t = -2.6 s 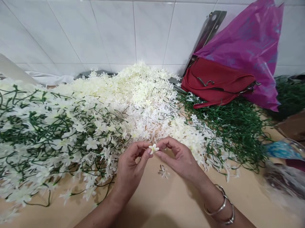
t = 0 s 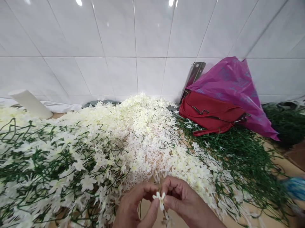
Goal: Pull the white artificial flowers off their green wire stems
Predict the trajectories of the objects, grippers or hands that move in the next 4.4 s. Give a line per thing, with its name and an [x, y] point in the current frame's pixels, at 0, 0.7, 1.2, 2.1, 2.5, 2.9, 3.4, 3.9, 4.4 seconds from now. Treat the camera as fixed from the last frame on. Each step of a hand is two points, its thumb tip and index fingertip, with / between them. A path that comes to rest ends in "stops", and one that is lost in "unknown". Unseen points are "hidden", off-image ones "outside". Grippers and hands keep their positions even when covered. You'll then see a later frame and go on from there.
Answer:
small white artificial flower: [160, 199] [165, 210] [162, 199] [160, 191] [159, 199] [160, 202] [158, 198] [156, 199] [160, 209]
green wire stem with white flowers: hidden hidden hidden hidden hidden hidden [141, 209] [144, 217] outside
left hand: [157, 197]/[159, 196] [161, 210]/[159, 211] [155, 200]/[157, 202] [150, 194]/[157, 194] [156, 194]/[156, 204] [156, 197]/[157, 207] [155, 197]/[153, 202] [157, 198]/[154, 205] [156, 194]/[152, 208]
right hand: [164, 201]/[165, 198] [168, 207]/[167, 202] [160, 211]/[159, 191] [160, 190]/[160, 196] [160, 195]/[160, 200] [160, 205]/[162, 206] [161, 198]/[157, 196] [161, 200]/[154, 199] [171, 215]/[158, 204]

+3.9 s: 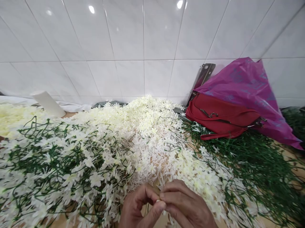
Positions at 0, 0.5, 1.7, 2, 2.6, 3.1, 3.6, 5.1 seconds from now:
small white artificial flower: [161, 202] [165, 213] [178, 184] [180, 180] [189, 177] [181, 183] [173, 186] [172, 185]
white flower petal piece: hidden hidden [156, 200] [156, 202] [155, 187] [161, 183] [169, 190] [165, 181]
green wire stem with white flowers: [149, 218] outside outside outside outside stops
left hand: [162, 201]/[158, 208] [162, 197]/[157, 211] [158, 197]/[157, 197] [158, 198]/[153, 209] [157, 187]/[156, 188] [160, 179]/[157, 186] [174, 196]/[173, 185] [165, 184]/[162, 181]
right hand: [166, 204]/[159, 202] [176, 220]/[164, 207] [184, 181]/[178, 180] [181, 180]/[181, 186] [188, 174]/[190, 187] [177, 179]/[179, 176] [171, 184]/[181, 201] [172, 182]/[172, 181]

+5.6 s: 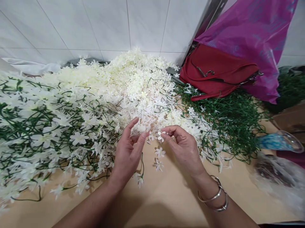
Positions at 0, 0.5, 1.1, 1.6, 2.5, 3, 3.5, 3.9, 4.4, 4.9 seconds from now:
small white artificial flower: [161, 136] [159, 147] [154, 141] [154, 137] [157, 137] [160, 136] [162, 137] [166, 137] [163, 135] [160, 137]
white flower petal piece: hidden hidden hidden hidden [152, 138] [150, 135] [148, 132] [149, 136] [151, 135] [150, 139]
left hand: [147, 133]/[139, 119] [162, 146]/[159, 141] [151, 137]/[149, 141] [155, 139]/[156, 142] [155, 138]/[153, 141] [152, 139]/[153, 129] [147, 133]/[146, 132] [150, 135]/[146, 139] [149, 134]/[148, 136] [151, 137]/[145, 144]
right hand: [163, 133]/[162, 133] [157, 138]/[158, 139] [152, 141]/[153, 141] [157, 137]/[157, 142] [159, 135]/[159, 134] [160, 134]/[163, 141] [162, 132]/[163, 136] [167, 132]/[167, 133] [166, 132]/[164, 130] [165, 132]/[171, 117]

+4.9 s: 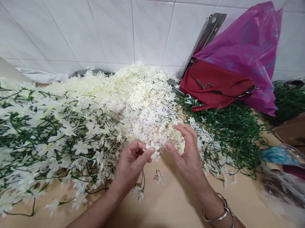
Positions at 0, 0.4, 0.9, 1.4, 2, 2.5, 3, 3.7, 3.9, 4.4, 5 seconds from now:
small white artificial flower: [162, 148] [160, 150] [150, 145] [155, 151] [162, 145] [163, 153] [177, 135] [164, 145] [160, 148] [148, 157] [150, 162]
white flower petal piece: [152, 149] [153, 150] hidden hidden hidden [152, 145] [139, 138] hidden hidden hidden hidden
green wire stem with white flowers: [141, 186] [141, 186] [141, 186] [141, 186] [141, 186] [141, 186] [141, 186] [135, 192] [135, 191] [138, 188] [138, 188]
left hand: [153, 147]/[147, 154] [160, 150]/[153, 153] [153, 144]/[151, 146] [160, 152]/[155, 155] [154, 150]/[154, 139] [149, 145]/[150, 145] [140, 135]/[136, 138] [137, 155]/[143, 150] [134, 159]/[141, 154] [145, 154]/[145, 151] [147, 158]/[146, 163]
right hand: [167, 142]/[173, 128] [162, 146]/[163, 148] [173, 140]/[172, 132] [160, 148]/[158, 151] [162, 144]/[165, 151] [160, 146]/[165, 155] [180, 134]/[181, 132] [129, 174]/[125, 172] [134, 164]/[135, 167] [147, 164]/[150, 155] [150, 157]/[155, 169]

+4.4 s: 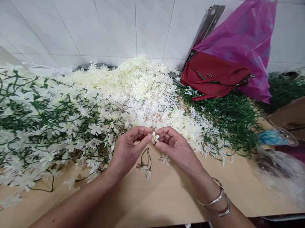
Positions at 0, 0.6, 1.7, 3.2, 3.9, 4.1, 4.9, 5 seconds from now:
small white artificial flower: [155, 137] [156, 143] [156, 137] [164, 135] [162, 143] [178, 128] [181, 128] [184, 127]
white flower petal piece: hidden hidden hidden [148, 131] [148, 133] [141, 128] hidden hidden
left hand: [151, 136]/[151, 134] [153, 140]/[152, 145] [153, 138]/[154, 144] [148, 133]/[147, 128] [148, 133]/[147, 134] [143, 130]/[143, 127] [165, 157]/[169, 154] [167, 159]/[167, 159]
right hand: [155, 141]/[156, 136] [156, 138]/[161, 149] [154, 139]/[161, 149] [163, 134]/[162, 135] [159, 135]/[164, 145] [177, 127]/[177, 129] [182, 124]/[181, 129] [186, 123]/[183, 127]

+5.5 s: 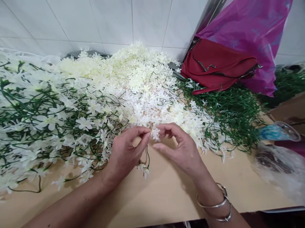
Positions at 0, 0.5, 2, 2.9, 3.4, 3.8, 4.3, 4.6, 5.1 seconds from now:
small white artificial flower: [155, 134] [156, 135] [158, 139] [162, 130] [166, 127] [166, 127] [167, 127] [183, 117] [175, 123]
green wire stem with white flowers: [145, 160] [144, 163] [100, 184] [100, 184] [100, 184] [100, 184] [100, 184] [100, 184] hidden
short thin flower stem: hidden hidden hidden hidden [141, 89] [143, 87] [146, 85] [158, 112] [155, 118]
right hand: [155, 140]/[157, 129] [159, 136]/[158, 135] [158, 138]/[159, 141] [165, 129]/[164, 132] [169, 127]/[168, 130] [168, 126]/[167, 130] [171, 125]/[169, 129] [183, 119]/[183, 119] [173, 122]/[174, 124]

